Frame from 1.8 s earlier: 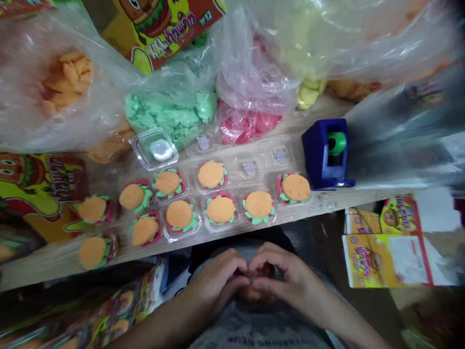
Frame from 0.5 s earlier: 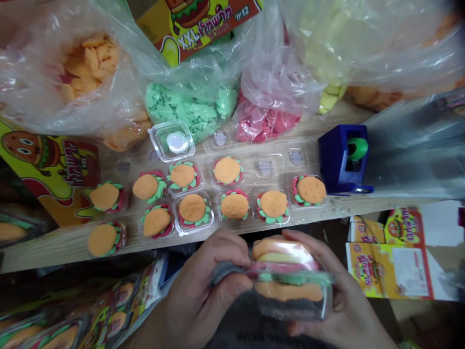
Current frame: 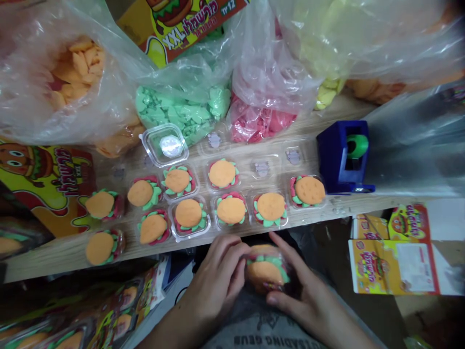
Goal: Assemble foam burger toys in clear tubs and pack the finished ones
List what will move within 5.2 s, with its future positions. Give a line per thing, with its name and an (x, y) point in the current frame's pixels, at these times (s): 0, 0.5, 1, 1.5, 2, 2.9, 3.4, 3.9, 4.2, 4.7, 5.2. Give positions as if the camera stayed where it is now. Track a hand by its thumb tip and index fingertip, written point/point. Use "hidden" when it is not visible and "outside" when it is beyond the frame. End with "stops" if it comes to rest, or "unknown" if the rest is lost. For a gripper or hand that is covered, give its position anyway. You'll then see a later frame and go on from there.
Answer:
foam burger toy: (266, 268) (259, 275) (252, 270) (255, 244) (267, 258) (250, 292) (249, 291) (251, 288) (253, 303) (256, 329) (248, 331)
clear hinged plastic tub: (267, 269) (260, 276) (253, 270) (256, 244) (268, 258) (250, 294) (249, 293) (251, 290) (253, 304) (256, 333) (248, 331)
left hand: (241, 264)/(254, 253) (269, 293)/(270, 264) (228, 260)/(232, 257) (226, 244)/(227, 239) (231, 264)/(236, 241) (226, 304)/(234, 297) (225, 304)/(233, 299) (227, 302)/(242, 291) (231, 314)/(242, 309) (240, 327)/(249, 324) (230, 287)/(241, 279)
right hand: (268, 296)/(270, 237) (261, 309)/(258, 249) (280, 245)/(255, 238) (274, 269)/(283, 217) (286, 288)/(296, 221) (274, 306)/(262, 297) (272, 309)/(263, 292) (270, 309)/(265, 295) (270, 321)/(266, 311) (271, 322)/(272, 329) (272, 320)/(264, 308)

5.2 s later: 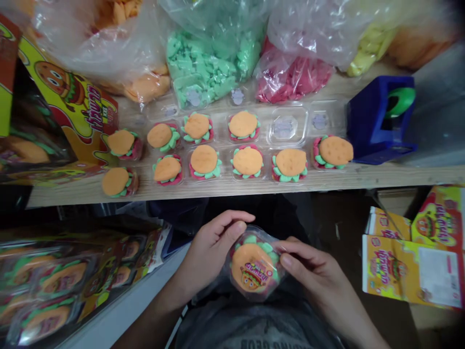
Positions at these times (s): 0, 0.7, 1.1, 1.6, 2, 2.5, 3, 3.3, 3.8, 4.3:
foam burger toy: (254, 266) (261, 289) (269, 291) (277, 286) (281, 278) (280, 267) (289, 248) (297, 246) (303, 228) (299, 242)
clear hinged plastic tub: (255, 266) (262, 291) (269, 293) (277, 287) (282, 280) (280, 269) (290, 252) (301, 248) (303, 229) (299, 245)
left hand: (240, 223)/(250, 221) (254, 270)/(255, 276) (265, 277)/(262, 279) (285, 285)/(275, 291) (278, 253)/(276, 270) (267, 248)/(277, 260) (281, 294)/(266, 221) (275, 247)/(264, 198) (301, 276)/(280, 194) (285, 250)/(285, 214)
right hand: (282, 260)/(273, 250) (265, 280)/(260, 276) (268, 277)/(270, 285) (280, 287)/(281, 291) (291, 271)/(290, 271) (293, 269)/(291, 260) (326, 235)/(318, 229) (361, 240)/(307, 203) (286, 265)/(327, 196) (286, 277)/(301, 211)

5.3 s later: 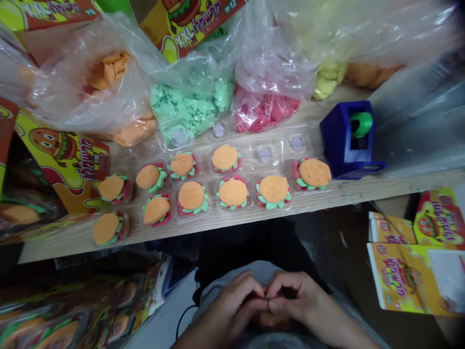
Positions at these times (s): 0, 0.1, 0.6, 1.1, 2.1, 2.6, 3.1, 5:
foam burger toy: (270, 312) (269, 305) (253, 269) (250, 253) (243, 298) (248, 259) (262, 265) hidden
clear hinged plastic tub: (270, 315) (271, 308) (260, 267) (250, 253) (241, 295) (252, 259) (265, 265) hidden
left hand: (268, 301)/(265, 307) (263, 280)/(262, 289) (238, 254)/(236, 218) (188, 264)/(245, 206) outside/(239, 227) outside/(240, 214) (263, 325)/(251, 221) unknown
right hand: (267, 303)/(269, 307) (270, 289)/(269, 290) (311, 244)/(281, 210) (265, 304)/(273, 199) unknown

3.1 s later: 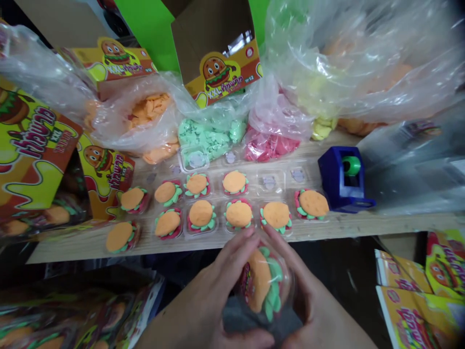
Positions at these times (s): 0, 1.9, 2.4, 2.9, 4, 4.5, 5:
foam burger toy: (263, 281) hidden hidden (296, 309) hidden hidden (349, 256)
clear hinged plastic tub: (266, 281) hidden hidden (285, 287) hidden hidden (349, 235)
clear hinged plastic tub: hidden hidden hidden hidden outside (268, 169) (274, 171)

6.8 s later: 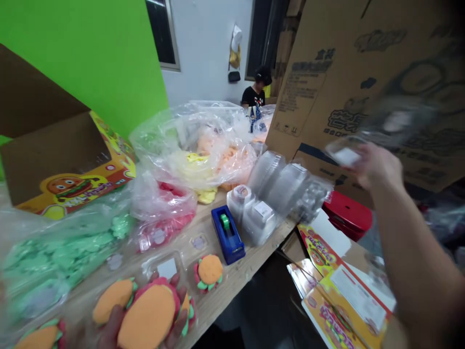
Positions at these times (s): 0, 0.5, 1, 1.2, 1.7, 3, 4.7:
foam burger toy: (138, 319) (116, 335) (139, 341) outside (149, 281) (159, 280) (136, 292)

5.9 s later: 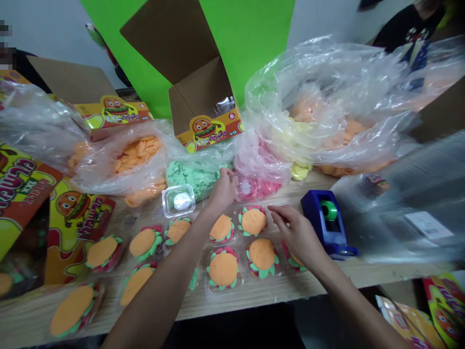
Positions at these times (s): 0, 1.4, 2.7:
foam burger toy: (253, 221) (254, 240) (269, 242)
clear hinged plastic tub: (251, 210) (259, 240) (275, 251)
left hand: (236, 179)/(234, 174) (257, 264)/(255, 244) (242, 283)/(234, 250)
right hand: (271, 214)/(264, 209) (287, 218)/(256, 210) (298, 226)/(275, 211)

